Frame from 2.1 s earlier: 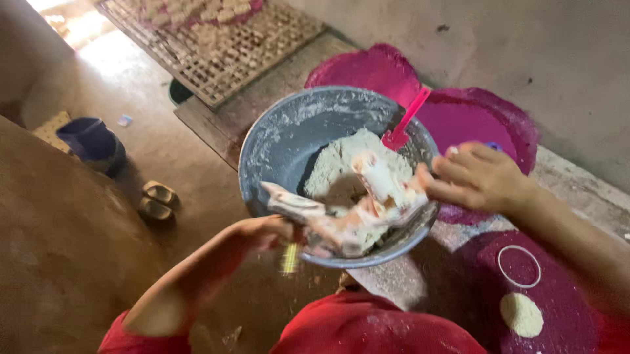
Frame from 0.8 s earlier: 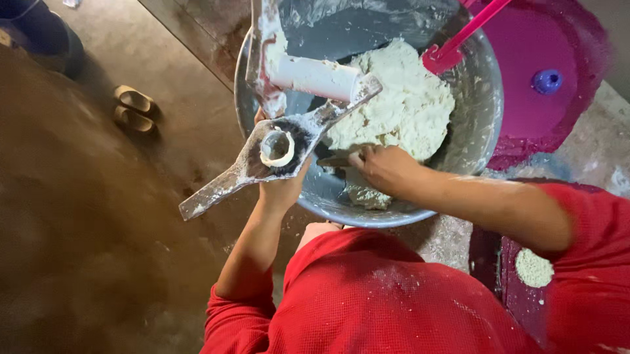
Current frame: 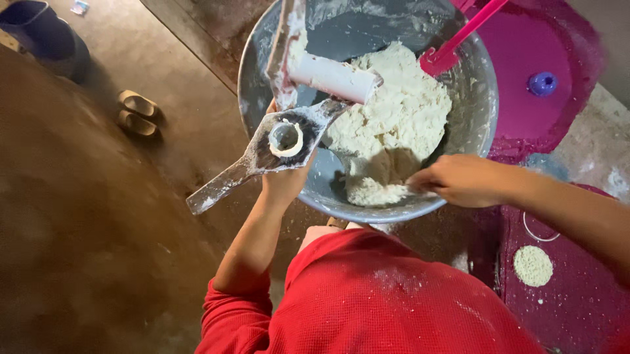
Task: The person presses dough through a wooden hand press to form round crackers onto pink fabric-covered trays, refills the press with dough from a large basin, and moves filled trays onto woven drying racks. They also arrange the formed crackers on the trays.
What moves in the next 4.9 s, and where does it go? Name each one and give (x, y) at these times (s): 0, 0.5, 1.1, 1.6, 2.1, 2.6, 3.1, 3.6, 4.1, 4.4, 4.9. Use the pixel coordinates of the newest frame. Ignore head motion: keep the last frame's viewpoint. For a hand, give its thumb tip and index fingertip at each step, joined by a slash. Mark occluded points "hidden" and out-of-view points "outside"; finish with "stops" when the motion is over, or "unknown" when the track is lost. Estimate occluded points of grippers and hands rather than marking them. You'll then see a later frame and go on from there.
wooden hand press with brass barrel: (285, 138) (338, 141) (339, 133) (303, 102) (300, 84) (391, 141) (519, 294) (617, 309) outside outside (612, 310)
flat wooden dough spatula: (396, 188) (401, 126) (376, 132) (346, 113) (346, 112) (354, 147) (362, 180) stops
thin white ring mold: (541, 223) (541, 223) (541, 223) (541, 223) (541, 223) (541, 223) (541, 223) (541, 223) (541, 223) (537, 236) (543, 247)
left hand: (315, 142)/(298, 114) (354, 149)/(348, 96) (355, 149)/(354, 105) (323, 92)/(308, 65) (311, 89)/(293, 45) (382, 183)/(399, 163) (508, 311)/(513, 276) (560, 298)/(600, 293) (490, 228)/(480, 184) (484, 250)/(505, 231) (506, 210)/(549, 205)
right hand: (425, 192)/(406, 184) (433, 137)/(435, 121) (397, 147)/(394, 138) (382, 143)/(370, 118) (375, 137)/(366, 111) (539, 151)/(545, 56) outside/(580, 346) outside outside/(605, 344) outside/(617, 340) outside/(581, 332)

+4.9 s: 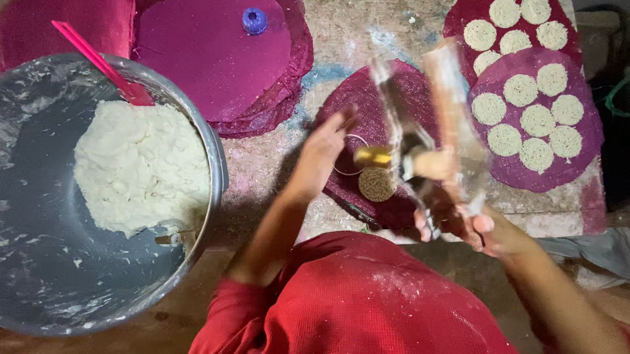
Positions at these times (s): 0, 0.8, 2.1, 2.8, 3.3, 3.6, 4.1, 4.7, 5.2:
wooden hand press with brass barrel: (418, 162) (351, 137) (360, 130) (439, 115) (474, 124) (425, 123) (363, 102) (365, 91) (413, 74)
thin white ring mold: (350, 154) (350, 154) (350, 154) (351, 155) (363, 114) stops
left hand: (322, 140)/(338, 112) (267, 89)/(278, 92) (280, 78)/(295, 80) (347, 183)/(350, 128) (360, 142)/(362, 86) (341, 65)/(371, 60) (275, 51)/(300, 68) (286, 42)/(303, 59) (347, 49)/(372, 60)
right hand: (476, 223)/(424, 190) (392, 146)/(411, 181) (393, 134)/(410, 164) (479, 159)/(439, 162) (512, 168)/(457, 162) (455, 142)/(436, 167) (394, 104)/(403, 125) (392, 94)/(404, 107) (449, 89)/(456, 94)

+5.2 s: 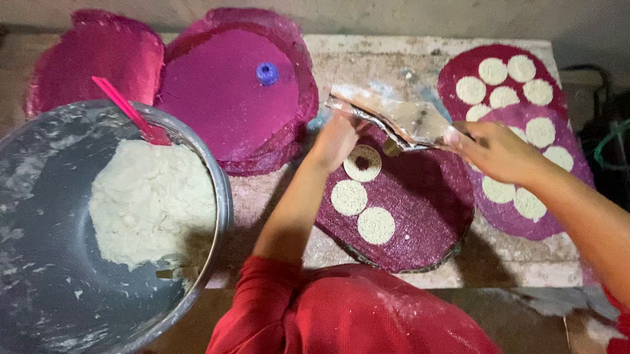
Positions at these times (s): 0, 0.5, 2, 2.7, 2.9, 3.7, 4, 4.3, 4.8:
wooden hand press with brass barrel: (408, 126) (321, 305) (24, 314) (69, 281) (77, 285) (26, 275) (51, 257) (4, 265) (229, 283)
flat wooden dough spatula: (176, 273) (176, 273) (166, 239) (54, 294) (52, 293) (112, 261) (114, 247) (142, 247) (168, 232)
left hand: (349, 102)/(372, 112) (333, 326)/(345, 294) (44, 297)/outside (107, 274)/(87, 262) (97, 279)/(71, 255) (55, 262)/outside (65, 251)/(3, 239) (53, 262)/(39, 249) (262, 286)/(248, 263)
right hand: (442, 141)/(449, 144) (379, 304)/(362, 252) (189, 212)/(197, 210) (133, 258)/(86, 266) (137, 241)/(86, 248) (166, 251)/(138, 243) (155, 247)/(128, 232) (168, 236)/(152, 220) (281, 295)/(251, 219)

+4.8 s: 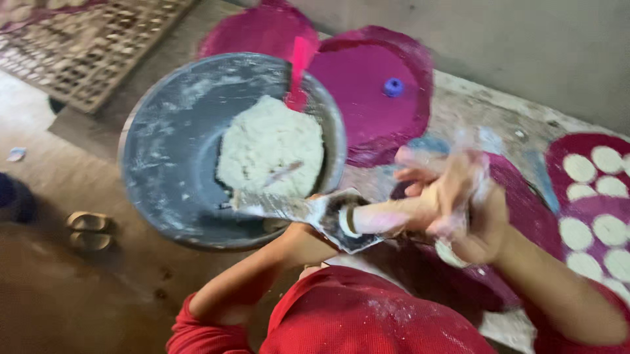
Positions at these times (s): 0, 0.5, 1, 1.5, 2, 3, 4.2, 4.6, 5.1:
wooden hand press with brass barrel: (354, 220) (470, 239) (500, 192) (486, 180) (520, 198) (611, 282) (473, 202) (447, 174) (458, 167)
left hand: (361, 243)/(357, 219) (470, 267)/(497, 240) (447, 102)/(470, 118) (432, 107)/(445, 122) (433, 157)/(430, 155) (424, 244)/(441, 186) (421, 110)/(459, 122) (382, 106)/(398, 123) (400, 104)/(412, 120)
right hand: (433, 231)/(423, 165) (527, 283)/(529, 206) (543, 212)/(520, 248) (515, 195)/(511, 228) (568, 239)/(516, 231) outside/(581, 291) (509, 224)/(487, 255) (474, 185)/(475, 214) (487, 178)/(488, 193)

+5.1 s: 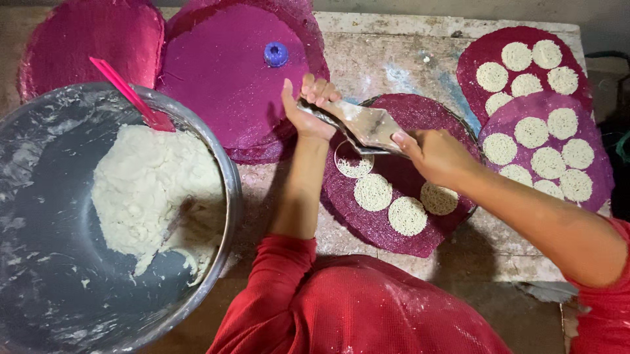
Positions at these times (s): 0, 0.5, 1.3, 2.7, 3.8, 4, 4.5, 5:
wooden hand press with brass barrel: (368, 131) (369, 138) (390, 131) (363, 324) (55, 280) (50, 298) (50, 303) (41, 308)
flat wooden dough spatula: (174, 224) (174, 224) (174, 224) (174, 224) (174, 224) (153, 251) hidden hidden
thin white ring mold: (354, 158) (354, 158) (352, 157) (410, 173) stops
left hand: (285, 79)/(304, 94) (289, 90)/(307, 102) (340, 151)/(340, 117) (349, 316)/(358, 295) (102, 279)/(97, 263) (86, 287)/(37, 282) (88, 284)/(70, 281) (75, 286)/(66, 282)
right hand: (398, 136)/(407, 144) (400, 137)/(414, 165) (432, 151)/(411, 161) (429, 328)/(432, 276) (146, 195)/(115, 181) (184, 226)/(151, 224) (169, 245)/(175, 243) (167, 248)/(175, 241)

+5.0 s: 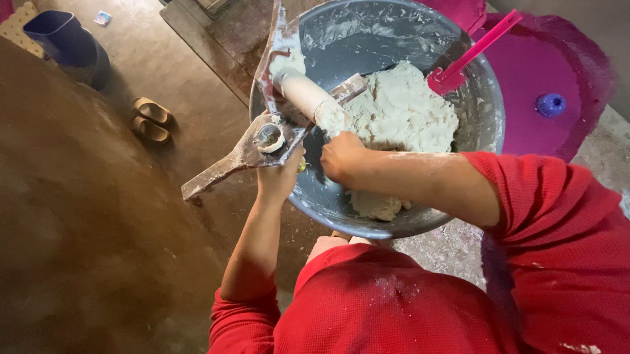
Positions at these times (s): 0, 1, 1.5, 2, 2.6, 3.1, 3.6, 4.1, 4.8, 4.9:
wooden hand press with brass barrel: (270, 137) (272, 137) (331, 145) (351, 158) (343, 126) (363, 151) (345, 147) (307, 119) (437, 183) (490, 232)
flat wooden dough spatula: hidden (362, 175) (408, 152) (402, 177) (400, 136) (415, 165) (406, 163) (387, 131) (438, 162) (445, 166)
left hand: (299, 142)/(296, 134) (302, 145)/(296, 135) (361, 139)/(348, 102) (368, 169)/(367, 140) (350, 137)/(340, 95) (360, 143)/(358, 96) (358, 158)/(354, 118) (332, 119)/(323, 84) (408, 219)/(427, 202) (436, 246)/(454, 231)
right hand: (335, 167)/(340, 167) (395, 202)/(381, 200) (455, 171)/(432, 156) (439, 190)/(433, 181) (420, 169)/(414, 145) (427, 170)/(422, 163) (468, 181)/(450, 164) (418, 154)/(410, 139) (574, 197)/(509, 115) outside/(572, 164)

